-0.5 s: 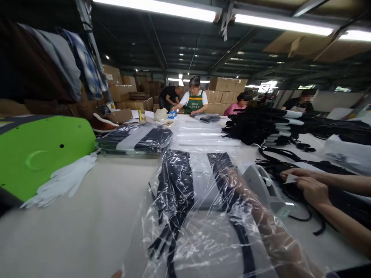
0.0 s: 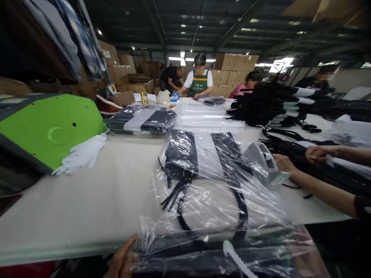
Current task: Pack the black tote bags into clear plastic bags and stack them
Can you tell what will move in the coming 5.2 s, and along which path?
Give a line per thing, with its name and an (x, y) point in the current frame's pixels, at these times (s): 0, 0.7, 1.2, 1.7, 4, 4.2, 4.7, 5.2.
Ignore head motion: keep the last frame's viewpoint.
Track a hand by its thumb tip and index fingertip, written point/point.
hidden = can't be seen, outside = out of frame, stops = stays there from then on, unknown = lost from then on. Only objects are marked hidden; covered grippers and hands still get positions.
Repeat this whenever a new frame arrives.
black tote bags in a clear plastic bag: hidden (211, 182) (211, 180) (211, 178) (210, 178) (212, 176) (211, 171) (207, 168)

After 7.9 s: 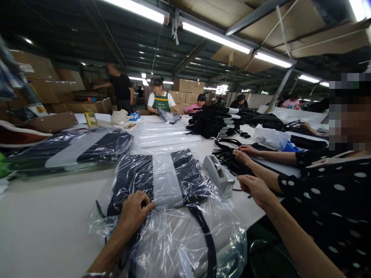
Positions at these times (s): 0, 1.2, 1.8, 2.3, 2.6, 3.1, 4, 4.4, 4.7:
black tote bags in a clear plastic bag: (167, 202) (165, 201) (166, 203) (153, 191) (146, 194) (147, 197) (141, 192) (145, 190) (146, 189)
left hand: (152, 203)/(148, 206) (151, 205)/(148, 206) (112, 202)/(101, 195) (118, 171)/(115, 165) (133, 249)/(146, 235) (147, 257)/(161, 236) (108, 231)/(114, 245) (133, 192)/(138, 184) (138, 187)/(138, 189)
right hand: (235, 178)/(240, 185) (169, 195)/(174, 178) (197, 189)/(200, 171) (188, 199)/(194, 180) (201, 253)/(186, 233) outside (144, 184)/(147, 191) (142, 187)/(145, 191) (142, 187)/(145, 191)

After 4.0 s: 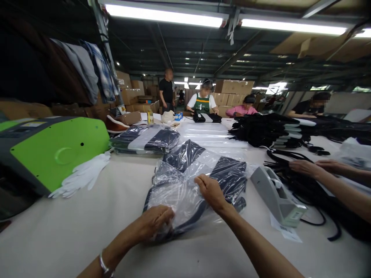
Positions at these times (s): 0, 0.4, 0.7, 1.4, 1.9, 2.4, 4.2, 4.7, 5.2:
left hand: (171, 208)/(173, 222) (185, 183)/(188, 177) (187, 180)/(187, 182) (185, 179)/(185, 181) (184, 179)/(183, 182) (183, 179)/(183, 182) (184, 179)/(182, 181) stops
right hand: (197, 179)/(198, 186) (191, 181)/(192, 186) (191, 181)/(192, 185) (305, 210)/(305, 206) (293, 192)/(294, 198) (311, 231)/(318, 240) unknown

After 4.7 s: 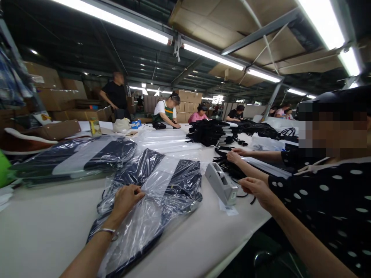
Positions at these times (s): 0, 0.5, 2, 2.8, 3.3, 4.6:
black tote bags in a clear plastic bag: (152, 196) (153, 199) (156, 194) (151, 199) (113, 224) (114, 232)

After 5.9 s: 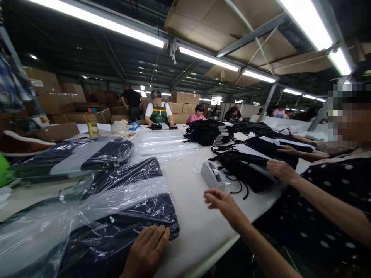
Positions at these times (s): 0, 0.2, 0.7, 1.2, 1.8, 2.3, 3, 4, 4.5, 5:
black tote bags in a clear plastic bag: (104, 212) (103, 213) (105, 211) (97, 218) (93, 225) (91, 227) (72, 238) (81, 271) outside (117, 228)
left hand: (161, 240)/(170, 230) (160, 240)/(170, 231) (158, 239)/(169, 231) (160, 234)/(168, 229) (165, 236)/(169, 232) (164, 234)/(171, 226) (149, 233)/(156, 224) unknown
right hand: (205, 195)/(205, 195) (226, 176)/(227, 179) (228, 176)/(231, 179) (230, 194)/(235, 198) (170, 224)/(177, 236) (171, 236)/(176, 240) (162, 230)/(161, 217) (152, 210)/(157, 195) outside/(173, 271) (156, 275)/(155, 258)

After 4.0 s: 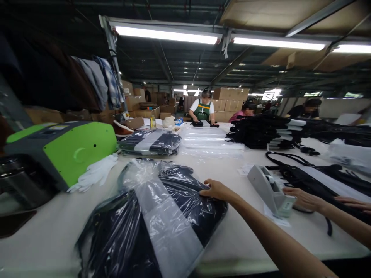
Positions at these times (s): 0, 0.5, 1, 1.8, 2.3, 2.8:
black tote bags in a clear plastic bag: (157, 215) (156, 216) (181, 195) (178, 188) (177, 189) (180, 185)
right hand: (201, 194)/(204, 184) (225, 261)/(221, 251) (208, 244)/(204, 232) (208, 215)/(206, 212) (198, 180)/(201, 174) (204, 191)/(200, 190)

